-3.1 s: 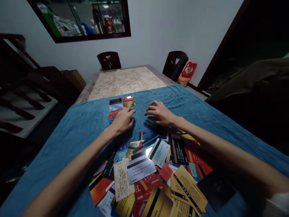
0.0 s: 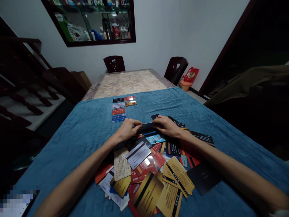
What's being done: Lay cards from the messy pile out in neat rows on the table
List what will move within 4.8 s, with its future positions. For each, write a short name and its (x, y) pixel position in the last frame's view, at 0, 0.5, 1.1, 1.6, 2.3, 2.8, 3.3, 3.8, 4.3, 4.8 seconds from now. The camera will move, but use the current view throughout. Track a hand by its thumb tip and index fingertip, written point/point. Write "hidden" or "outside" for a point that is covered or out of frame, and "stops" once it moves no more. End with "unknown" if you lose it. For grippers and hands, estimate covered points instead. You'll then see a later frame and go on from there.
pale teal card with black stripe: (147, 127) (148, 124) (147, 123) (144, 121) (143, 120) (142, 122) (141, 121) (140, 120) (140, 117) (134, 110)
left hand: (141, 126)/(144, 127) (140, 126)/(145, 126) (141, 125)/(145, 122) (142, 123)/(144, 122) (137, 121)/(139, 120) (134, 123)/(138, 121) (133, 122)/(136, 121) (132, 121)/(135, 120) (133, 121)/(135, 113) (128, 116)/(129, 105)
right hand: (154, 126)/(151, 127) (154, 122)/(152, 123) (154, 119)/(151, 120) (145, 119)/(144, 120) (149, 121)/(147, 122) (150, 120)/(146, 120) (148, 122)/(143, 116) (148, 123)/(143, 115) (148, 121)/(143, 112) (141, 115)/(137, 105)

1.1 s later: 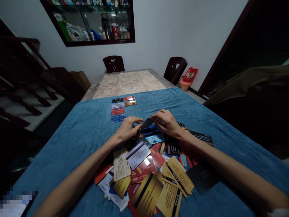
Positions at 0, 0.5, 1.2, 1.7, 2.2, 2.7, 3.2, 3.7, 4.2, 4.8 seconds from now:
pale teal card with black stripe: (147, 123) (143, 121) (143, 120) (141, 122) (141, 121) (140, 120) (139, 117) (133, 110) (122, 102) (117, 103)
left hand: (141, 125)/(145, 122) (141, 123)/(144, 123) (137, 121)/(139, 120) (134, 123)/(138, 121) (132, 122)/(136, 121) (132, 121)/(135, 120) (132, 121)/(135, 113) (127, 116)/(129, 105) (116, 108)/(118, 102) (113, 108)/(114, 105)
right hand: (153, 119)/(151, 120) (145, 120)/(143, 120) (149, 122)/(147, 122) (149, 120)/(146, 120) (148, 122)/(143, 116) (148, 123)/(142, 115) (147, 121)/(143, 112) (141, 115)/(136, 105) (129, 106)/(126, 99) (123, 106)/(122, 100)

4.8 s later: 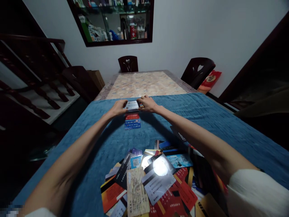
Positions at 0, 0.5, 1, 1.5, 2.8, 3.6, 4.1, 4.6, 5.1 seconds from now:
left hand: (127, 110)/(128, 107) (126, 111)/(128, 109) (126, 112)/(128, 110) (126, 112)/(128, 110) (125, 112)/(128, 110) (139, 121)/(141, 122) (163, 143)/(162, 143) (169, 150)/(169, 151) (177, 187)/(164, 165)
right hand: (138, 110)/(137, 103) (138, 111)/(137, 106) (138, 111)/(137, 107) (138, 111)/(136, 109) (137, 111)/(135, 108) (160, 129)/(156, 126) (179, 152)/(171, 146) (186, 168)/(172, 149) (184, 167)/(173, 151)

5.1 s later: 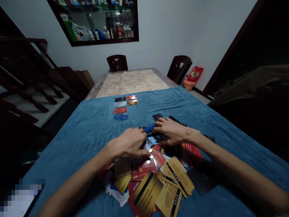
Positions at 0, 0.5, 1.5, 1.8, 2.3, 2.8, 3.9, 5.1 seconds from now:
lavender card with black stripe: hidden hidden (151, 141) (151, 141) (151, 141) (152, 139) (148, 132) (143, 120)
left hand: (151, 155)/(143, 143) (142, 160)/(141, 149) (142, 149)/(143, 146) (142, 149)/(144, 146) (144, 151)/(147, 141) (143, 146)/(144, 145) (138, 135)/(141, 138) (140, 120)/(143, 119)
right hand: (159, 144)/(152, 134) (150, 156)/(143, 145) (158, 145)/(153, 140) (159, 144)/(153, 140) (160, 144)/(152, 139) (160, 143)/(153, 139) (158, 132)/(154, 132) (144, 117)/(140, 116)

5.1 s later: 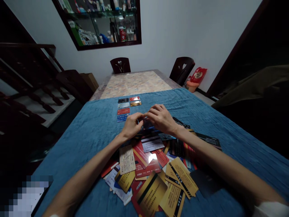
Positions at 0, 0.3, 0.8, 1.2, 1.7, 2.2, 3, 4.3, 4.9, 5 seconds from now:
lavender card with black stripe: (145, 121) (146, 120) (145, 118) (144, 118) (144, 116) (141, 113) (124, 103) (123, 105) stops
left hand: (143, 120)/(146, 120) (140, 120)/(140, 120) (141, 121)/(138, 119) (139, 121)/(139, 115) (138, 122)/(140, 112) (134, 119)/(137, 110) (119, 108)/(120, 105) (118, 110)/(119, 110) stops
right hand: (147, 117)/(143, 117) (150, 121)/(147, 114) (151, 122)/(149, 113) (152, 121)/(149, 114) (153, 120)/(150, 112) (149, 117)/(145, 109) (130, 106)/(128, 103) stops

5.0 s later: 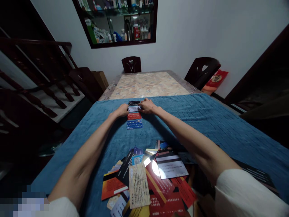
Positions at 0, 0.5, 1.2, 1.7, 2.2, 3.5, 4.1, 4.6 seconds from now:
beige patterned card: (139, 186) (139, 186) (139, 186) (139, 186) (141, 170) (149, 150) (154, 139) (153, 133)
left hand: (129, 113)/(130, 112) (129, 116)/(130, 115) (139, 130)/(141, 129) (142, 141)/(144, 139) (141, 159)/(136, 160) (139, 154)/(138, 161) (149, 142)/(154, 141) (153, 140)/(154, 136)
right hand: (140, 110)/(139, 108) (148, 118)/(145, 116) (144, 172)/(136, 169) (146, 188)/(137, 181) (148, 181)/(146, 162) (157, 149)/(154, 150) (158, 139)/(154, 130) (159, 137)/(157, 137)

